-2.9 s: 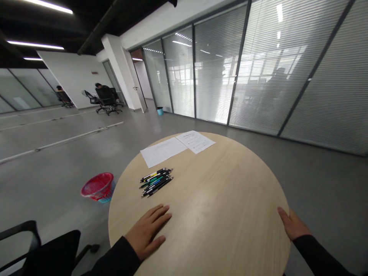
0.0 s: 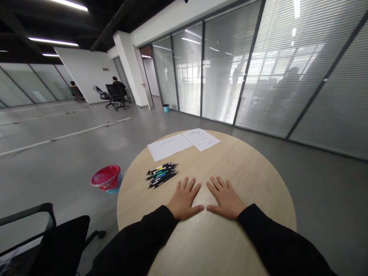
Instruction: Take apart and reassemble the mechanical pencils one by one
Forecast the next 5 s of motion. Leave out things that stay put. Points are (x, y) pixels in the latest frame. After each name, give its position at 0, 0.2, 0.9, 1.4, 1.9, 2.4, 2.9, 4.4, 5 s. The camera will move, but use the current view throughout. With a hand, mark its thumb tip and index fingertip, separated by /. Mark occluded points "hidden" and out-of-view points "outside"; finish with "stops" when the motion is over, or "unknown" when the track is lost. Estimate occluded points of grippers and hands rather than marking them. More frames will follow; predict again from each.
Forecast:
left hand: (204, 209)/(202, 185) (202, 207)/(201, 186) (177, 172)/(177, 174) (183, 175)/(184, 177) (190, 175)/(187, 177) (195, 185)/(191, 185) (193, 184)/(190, 184) stops
right hand: (207, 208)/(207, 183) (208, 204)/(207, 184) (219, 194)/(216, 196) (220, 193)/(217, 196) (218, 187)/(213, 184) (220, 184)/(219, 182) stops

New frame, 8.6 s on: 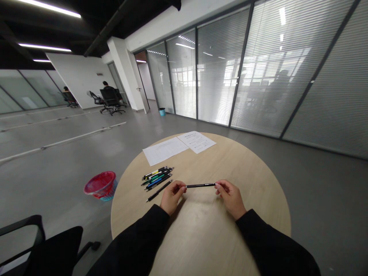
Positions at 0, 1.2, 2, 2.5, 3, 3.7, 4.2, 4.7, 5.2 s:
left hand: (186, 188)/(185, 188) (187, 189)/(186, 189) (187, 188)/(186, 189) (187, 188)/(186, 188) (188, 188)/(187, 190) (173, 188)/(172, 189) (179, 188)/(179, 186) (187, 187)/(188, 188) (187, 188)/(188, 190)
right hand: (217, 185)/(216, 186) (218, 184)/(216, 187) (218, 184)/(217, 188) (218, 184)/(217, 191) (217, 184)/(218, 195) (221, 183)/(221, 192) (220, 183)/(221, 192) (219, 185)/(220, 194) (215, 187)/(215, 192)

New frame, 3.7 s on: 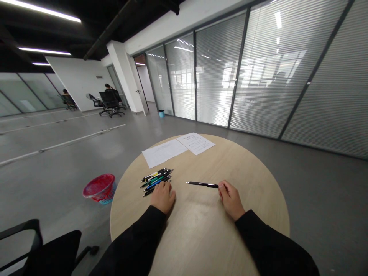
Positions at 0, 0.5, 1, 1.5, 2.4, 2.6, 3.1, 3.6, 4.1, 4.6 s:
left hand: (173, 190)/(171, 191) (178, 190)/(179, 188) (187, 189)/(187, 189) (186, 189)/(187, 192) (188, 188)/(188, 188) (189, 189)/(189, 184) (192, 184)/(191, 192) (194, 190)/(192, 187) (192, 187)/(190, 191) (187, 184)/(189, 194)
right hand: (220, 184)/(221, 194) (220, 184)/(221, 194) (218, 186)/(220, 196) (214, 188)/(214, 193) (216, 187)/(215, 192) (216, 187)/(215, 192) (218, 184)/(217, 186) stops

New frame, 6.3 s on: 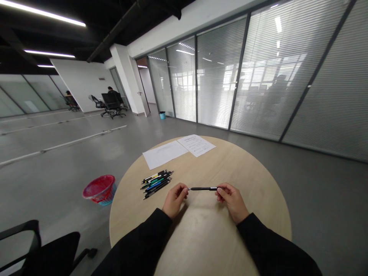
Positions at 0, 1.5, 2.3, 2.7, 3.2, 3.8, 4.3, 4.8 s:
black mechanical pencil barrel with white label: (205, 189) (206, 188) (208, 187) (208, 187) (207, 189) (209, 187) (210, 183) (203, 189)
thin dark inner refill tube: hidden hidden (193, 187) (193, 188) (191, 190) (192, 189) (184, 182) (186, 187)
left hand: (189, 189)/(187, 193) (187, 189)/(184, 189) (185, 191)/(187, 192) (185, 191)/(188, 186) (189, 193)/(191, 191) (184, 190)/(184, 194) (176, 186)/(175, 189) (181, 190)/(180, 194)
right hand: (217, 188)/(217, 189) (219, 187)/(219, 187) (220, 186)/(220, 187) (220, 186)/(219, 187) (219, 186)/(219, 188) (221, 185)/(221, 186) (218, 190)/(220, 192) (215, 195)/(212, 196)

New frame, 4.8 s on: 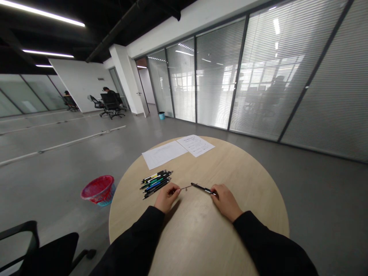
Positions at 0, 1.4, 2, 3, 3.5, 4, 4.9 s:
thin dark inner refill tube: (186, 187) (197, 194) (199, 194) (200, 193) (200, 194) (199, 197) (199, 197)
left hand: (181, 190)/(180, 193) (187, 196)/(186, 200) (186, 195)/(185, 199) (184, 198)/(185, 198) (184, 199)/(184, 198) (184, 199)/(184, 198) (177, 198)/(180, 196)
right hand: (214, 195)/(212, 195) (211, 196)/(210, 197) (213, 194)/(212, 198) (212, 200)/(211, 204) (211, 201)/(210, 204) (212, 200)/(211, 205) (227, 190)/(225, 192)

